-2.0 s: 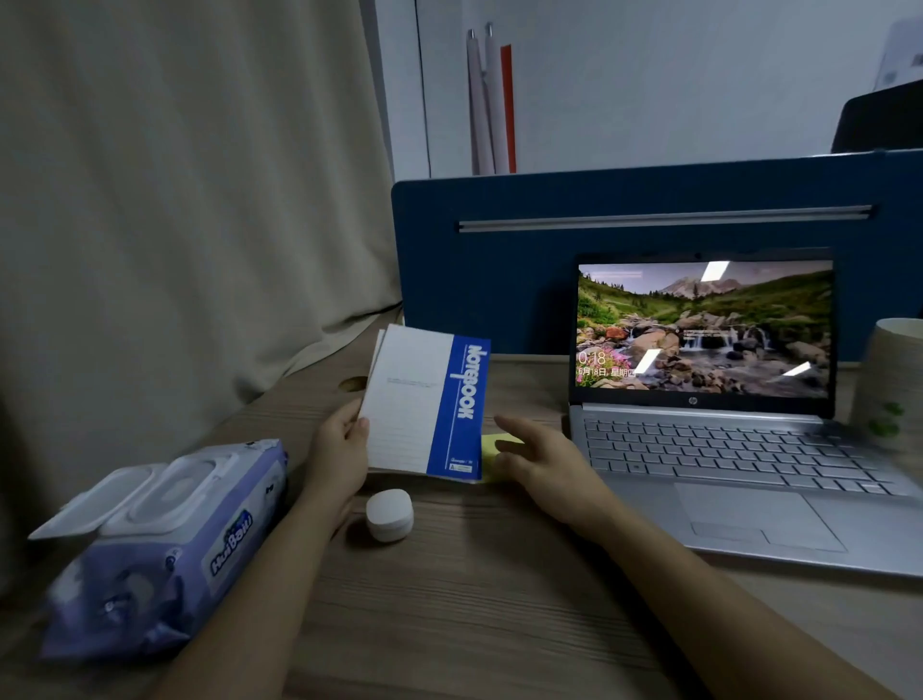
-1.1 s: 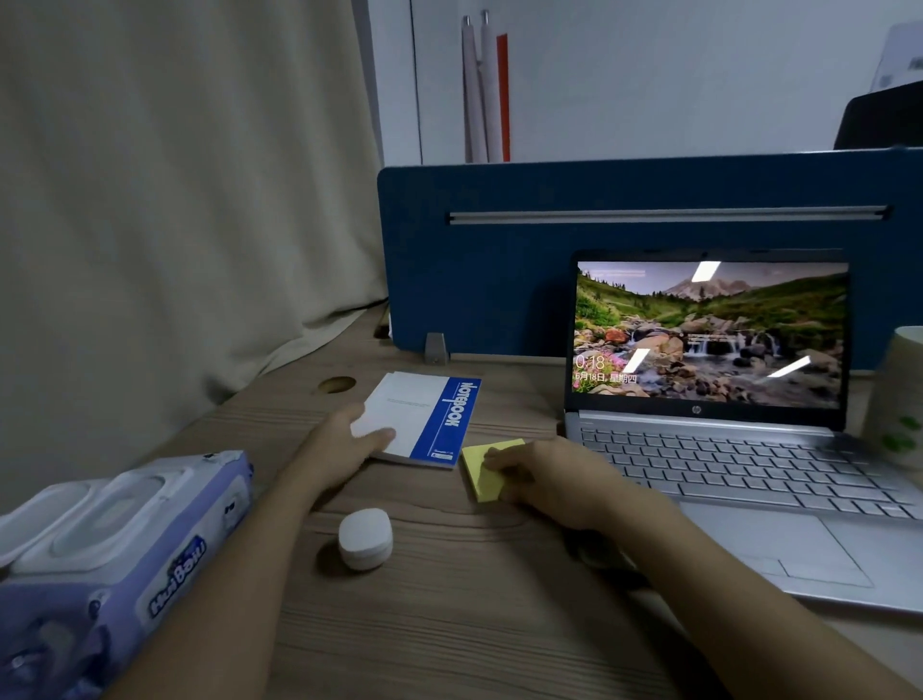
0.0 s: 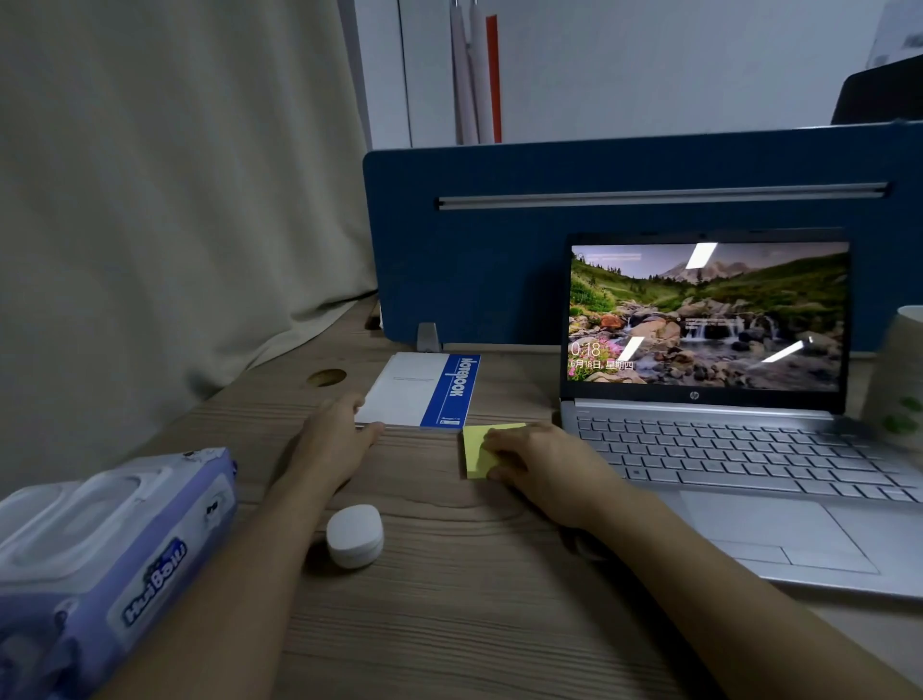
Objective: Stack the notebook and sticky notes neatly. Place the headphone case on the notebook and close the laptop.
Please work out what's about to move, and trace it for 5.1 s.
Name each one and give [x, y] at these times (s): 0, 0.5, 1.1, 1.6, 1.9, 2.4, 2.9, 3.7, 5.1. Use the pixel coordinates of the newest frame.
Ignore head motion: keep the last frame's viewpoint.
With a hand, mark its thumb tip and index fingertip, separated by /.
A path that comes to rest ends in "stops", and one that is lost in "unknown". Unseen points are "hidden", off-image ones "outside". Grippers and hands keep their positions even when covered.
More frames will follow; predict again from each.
white and blue notebook: [420, 388] [426, 389] [477, 392] [494, 392] stops
yellow sticky note pad: [493, 449] [489, 454] [557, 422] [532, 419] [495, 397] [484, 387] [495, 381] stops
white headphone case: [355, 535] [355, 535] [355, 535] [355, 535] [355, 535] [355, 535] [355, 535] [389, 514] [501, 401]
left hand: [382, 421]/[363, 395] [402, 420]/[386, 391] [434, 425]/[442, 411] [441, 430]/[441, 399] [428, 433]/[418, 402] [428, 432]/[421, 403] [393, 460]/[384, 425] [346, 473]/[361, 438] [450, 421]/[452, 389]
right hand: [490, 465]/[486, 443] [479, 479]/[498, 433] [540, 447]/[574, 398] [521, 439]/[541, 401] [487, 410]/[503, 381] [478, 399]/[494, 359] [447, 481]/[452, 428] [372, 534]/[379, 484] [488, 416]/[504, 376]

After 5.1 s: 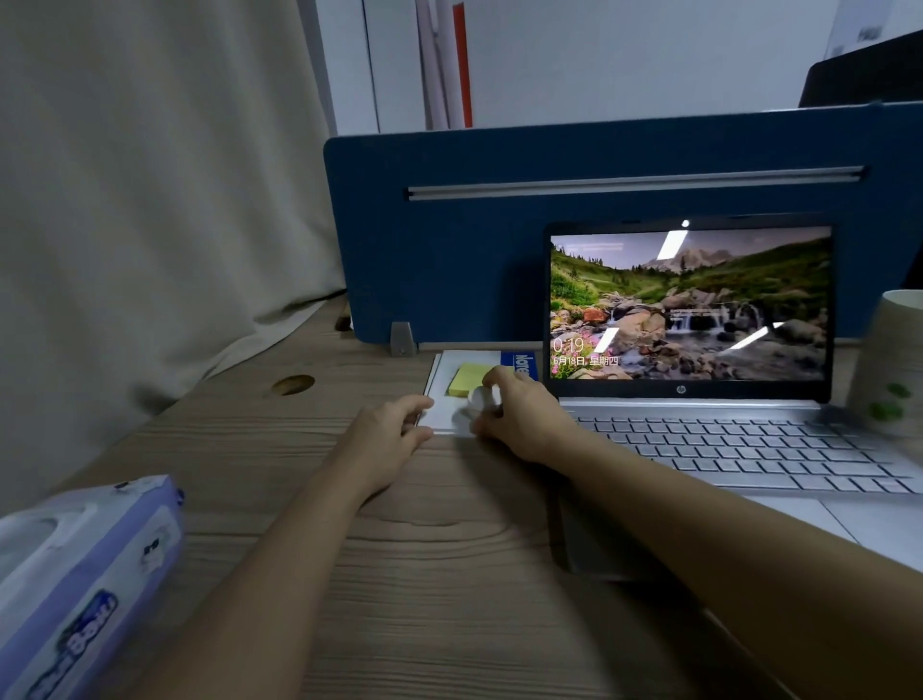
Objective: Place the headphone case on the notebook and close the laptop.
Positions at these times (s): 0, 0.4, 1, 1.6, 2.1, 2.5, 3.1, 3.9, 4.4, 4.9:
silver HP laptop: [689, 407] [689, 407] [689, 407] [686, 406] [719, 405] [775, 460] [760, 485] [741, 470] stops
left hand: [428, 427]/[430, 393] [428, 429]/[434, 406] [536, 421]/[519, 370] [548, 420]/[532, 378] [533, 431]/[513, 393] [516, 469]/[508, 417] [478, 465]/[447, 413] [456, 427]/[431, 382] [458, 425]/[431, 397] [451, 419]/[430, 397]
right hand: [469, 421]/[484, 377] [549, 347]/[557, 318] [672, 299]/[681, 268] [656, 251]/[680, 210] [704, 266]/[737, 226] [777, 421]/[787, 423] [676, 501]/[657, 487] [516, 383]/[520, 381] [511, 409]/[522, 393] [510, 408]/[521, 390]

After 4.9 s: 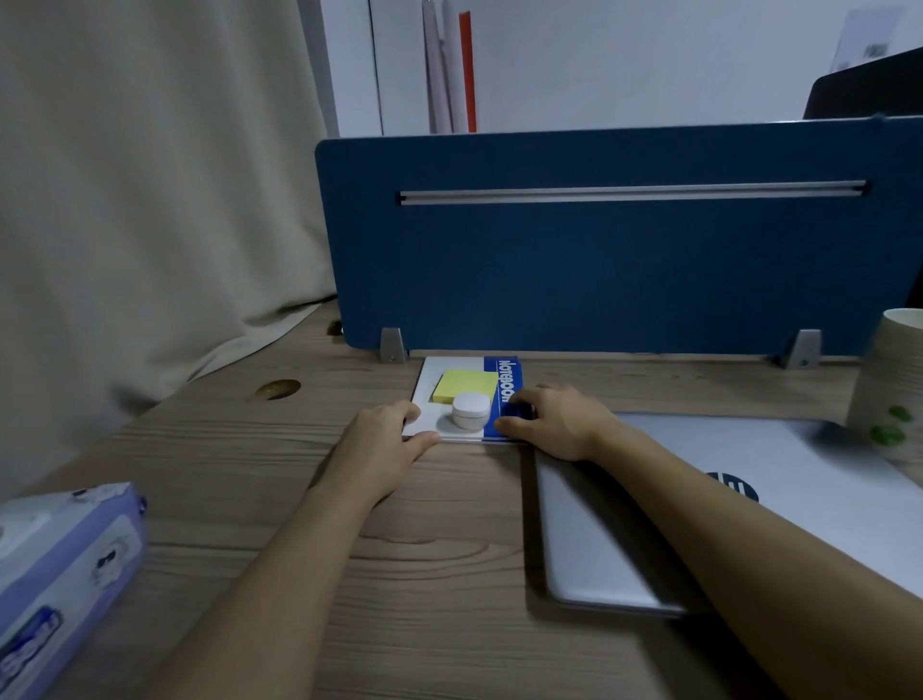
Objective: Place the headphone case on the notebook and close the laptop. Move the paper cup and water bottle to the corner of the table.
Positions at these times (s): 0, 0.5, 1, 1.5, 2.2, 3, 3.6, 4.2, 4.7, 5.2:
silver HP laptop: [728, 492] [728, 492] [739, 497] [729, 488] [659, 405] [647, 393] stops
stack of paper cups: [891, 382] [891, 382] [891, 382] [891, 382] [891, 382] [891, 382] [891, 382] [902, 378] [803, 336] [782, 323]
left hand: [435, 429]/[416, 406] [441, 451]/[428, 404] [671, 599]/[597, 475] [683, 602]/[616, 492] [619, 463]/[582, 410] [598, 458]/[584, 415] [835, 545]/[801, 475] [780, 434]/[748, 416] [767, 405]/[724, 411] [767, 405]/[723, 409]
right hand: [496, 419]/[510, 401] [518, 430]/[529, 400] [779, 570]/[735, 484] [914, 602]/[871, 516] [774, 462]/[767, 447] [789, 469]/[779, 443] outside [872, 430]/[898, 405] [789, 379]/[808, 373] [763, 361]/[781, 364]

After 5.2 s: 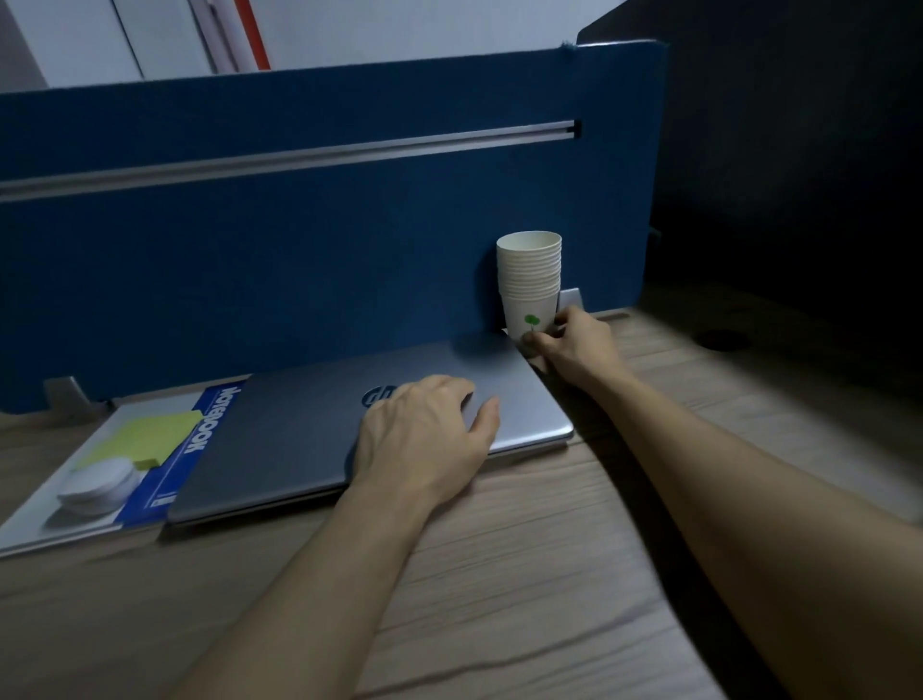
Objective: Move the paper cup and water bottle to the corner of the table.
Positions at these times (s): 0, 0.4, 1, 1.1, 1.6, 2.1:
dark translucent water bottle: outside outside outside outside outside [823, 361]
left hand: [490, 396]/[467, 404] [508, 423]/[482, 414] outside/[666, 577] outside/[716, 618] outside/[704, 589] [595, 530]/[566, 464]
right hand: [526, 334]/[548, 333] [563, 371]/[591, 362] [812, 557]/[814, 519] [914, 588]/[919, 549] outside [785, 464]/[877, 389]

